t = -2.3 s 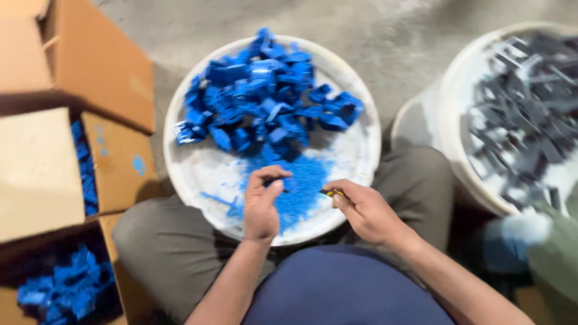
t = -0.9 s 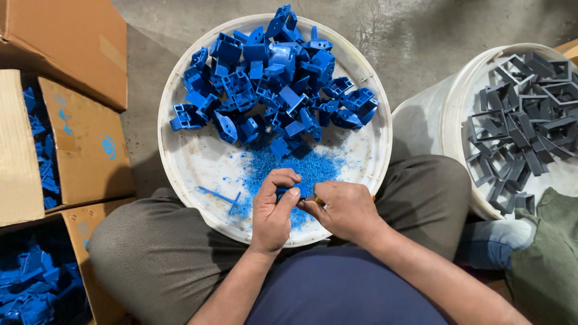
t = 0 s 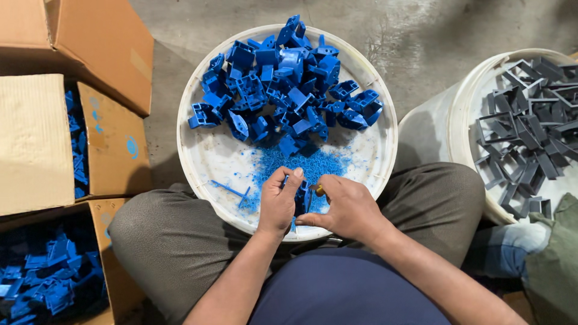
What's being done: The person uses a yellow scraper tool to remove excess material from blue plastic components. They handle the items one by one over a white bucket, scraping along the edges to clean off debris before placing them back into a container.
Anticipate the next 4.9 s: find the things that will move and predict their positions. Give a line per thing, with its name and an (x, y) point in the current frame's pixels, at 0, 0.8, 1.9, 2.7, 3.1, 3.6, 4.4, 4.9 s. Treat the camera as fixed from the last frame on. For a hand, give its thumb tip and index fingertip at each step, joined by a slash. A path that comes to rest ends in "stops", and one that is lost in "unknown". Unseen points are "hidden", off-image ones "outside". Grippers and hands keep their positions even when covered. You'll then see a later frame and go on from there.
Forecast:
blue plastic component: (301, 198) (302, 197) (304, 193) (302, 191) (294, 189) (301, 186) stops
left hand: (299, 171)/(302, 183) (299, 170)/(303, 183) (300, 166)/(302, 180) (295, 164)/(299, 179) (281, 165)/(289, 171) (293, 166)/(291, 173) (289, 165)/(287, 169) (294, 165)/(293, 172)
right hand: (300, 224)/(323, 194) (298, 224)/(323, 196) (296, 218)/(319, 200) (298, 217)/(328, 205) (303, 207)/(326, 199) (302, 203)/(324, 199) (305, 205)/(325, 195) (301, 209)/(326, 195)

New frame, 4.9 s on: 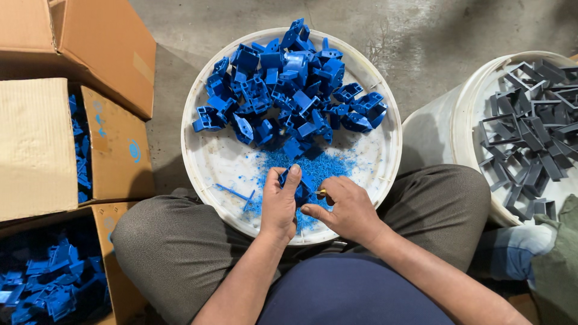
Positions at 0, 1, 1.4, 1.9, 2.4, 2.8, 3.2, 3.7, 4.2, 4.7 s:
blue plastic component: (300, 185) (299, 189) (299, 189) (307, 199) (309, 198) (308, 196) (307, 190) (305, 202) stops
yellow scraper tool: (322, 192) (320, 193) (327, 190) (323, 204) (326, 201) (325, 205) (334, 188) (319, 196) stops
left hand: (294, 168)/(292, 176) (300, 170)/(291, 180) (301, 170)/(293, 180) (314, 177)/(299, 189) (310, 175)/(304, 181) (307, 175)/(301, 182) (299, 173)/(296, 167) (302, 177)/(298, 176) (303, 179)/(297, 179) (302, 179)/(295, 181)
right hand: (301, 213)/(325, 199) (301, 213)/(323, 199) (304, 215)/(324, 194) (304, 225)/(327, 207) (302, 225)/(331, 204) (302, 225)/(330, 209) (317, 196)/(323, 191) (300, 227)/(317, 200) stops

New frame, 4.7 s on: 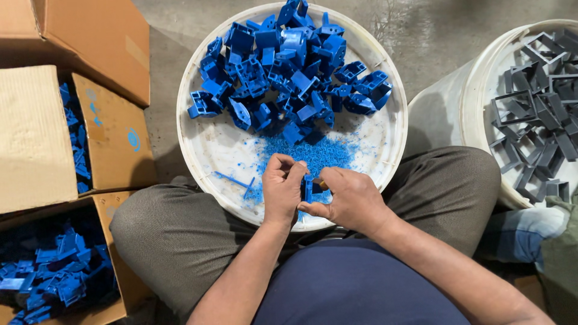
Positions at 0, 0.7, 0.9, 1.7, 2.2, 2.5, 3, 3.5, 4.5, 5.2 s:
yellow scraper tool: (322, 182) (320, 194) (323, 180) (321, 189) (321, 192) (320, 194) (333, 170) (327, 174) (326, 178) (332, 186)
left hand: (303, 163)/(297, 165) (302, 160)/(296, 164) (301, 160)/(295, 163) (299, 159)/(294, 164) (299, 158)/(293, 163) (297, 158)/(291, 164) (296, 154)/(301, 168) (299, 156)/(302, 173) (303, 156)/(306, 173) (294, 159)/(303, 165)
right hand: (301, 210)/(321, 186) (300, 205)/(328, 200) (302, 208)/(324, 184) (299, 205)/(324, 193) (299, 204)/(327, 197) (299, 203)/(329, 199) (315, 180)/(326, 175) (305, 201)/(326, 175) (302, 207)/(328, 180) (310, 193)/(332, 191)

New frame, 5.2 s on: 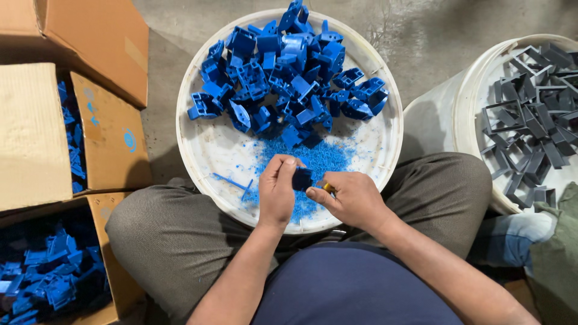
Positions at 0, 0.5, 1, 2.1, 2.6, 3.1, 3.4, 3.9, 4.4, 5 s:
left hand: (290, 160)/(299, 167) (304, 172)/(299, 176) (299, 164)/(297, 169) (292, 154)/(293, 174) (293, 155)/(294, 173) stops
right hand: (306, 193)/(327, 192) (305, 191)/(328, 188) (306, 196)/(329, 196) (309, 192)/(310, 185) (310, 192)/(310, 186) (311, 193)/(312, 188) (310, 194)/(311, 188) (310, 194)/(312, 188) (310, 191)/(311, 181) (307, 200)/(320, 173)

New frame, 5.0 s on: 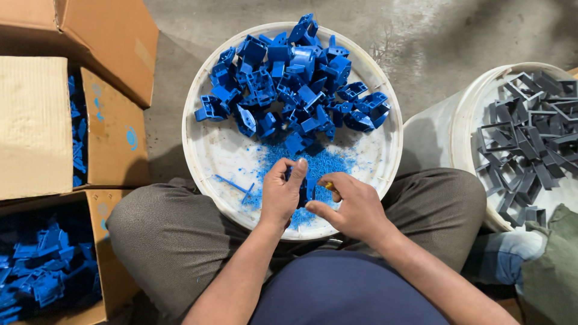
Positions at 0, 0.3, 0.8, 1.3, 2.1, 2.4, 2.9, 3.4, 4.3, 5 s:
yellow scraper tool: (329, 185) (323, 186) (324, 186) (321, 190) (318, 198) (318, 205) (320, 200) (320, 200) (324, 193) (329, 177)
left hand: (302, 162)/(303, 175) (307, 164)/(306, 179) (307, 165)/(306, 180) (308, 164)/(308, 180) (307, 163)/(305, 178) (304, 162)/(304, 179) (305, 161)/(303, 178) (303, 160)/(302, 178) (281, 160)/(294, 170) (299, 162)/(299, 177)
right hand: (309, 207)/(323, 182) (302, 215)/(323, 186) (302, 218)/(324, 187) (300, 221)/(322, 190) (297, 217)/(327, 205) (296, 215)/(324, 209) (298, 217)/(329, 206) (298, 216)/(328, 206) (304, 200)/(327, 205) (327, 175)/(332, 175)

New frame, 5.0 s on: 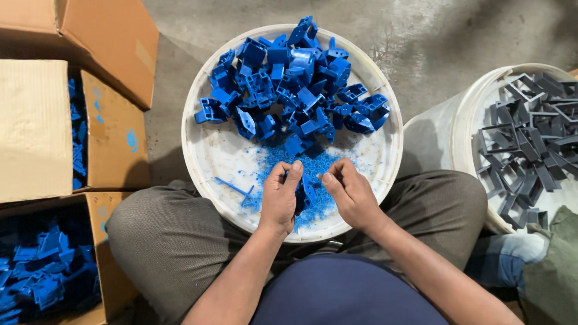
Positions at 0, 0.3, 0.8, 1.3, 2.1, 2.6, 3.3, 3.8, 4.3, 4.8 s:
yellow scraper tool: (329, 178) (326, 178) (330, 200) (332, 197) (330, 192) (328, 200) (320, 212) (322, 189) (319, 191) (318, 191)
left hand: (299, 163)/(298, 178) (300, 167)/(301, 177) (298, 164)/(299, 175) (312, 172)/(306, 185) (308, 168)/(306, 178) (309, 170)/(305, 180) (293, 163)/(295, 173) stops
right hand: (326, 176)/(331, 176) (316, 178)/(321, 179) (322, 200)/(324, 202) (315, 199)/(328, 192) (319, 193)/(332, 190) (319, 200)/(327, 203) (314, 232)/(307, 194) (300, 210)/(315, 188) (298, 210)/(317, 192) (297, 209)/(318, 194)

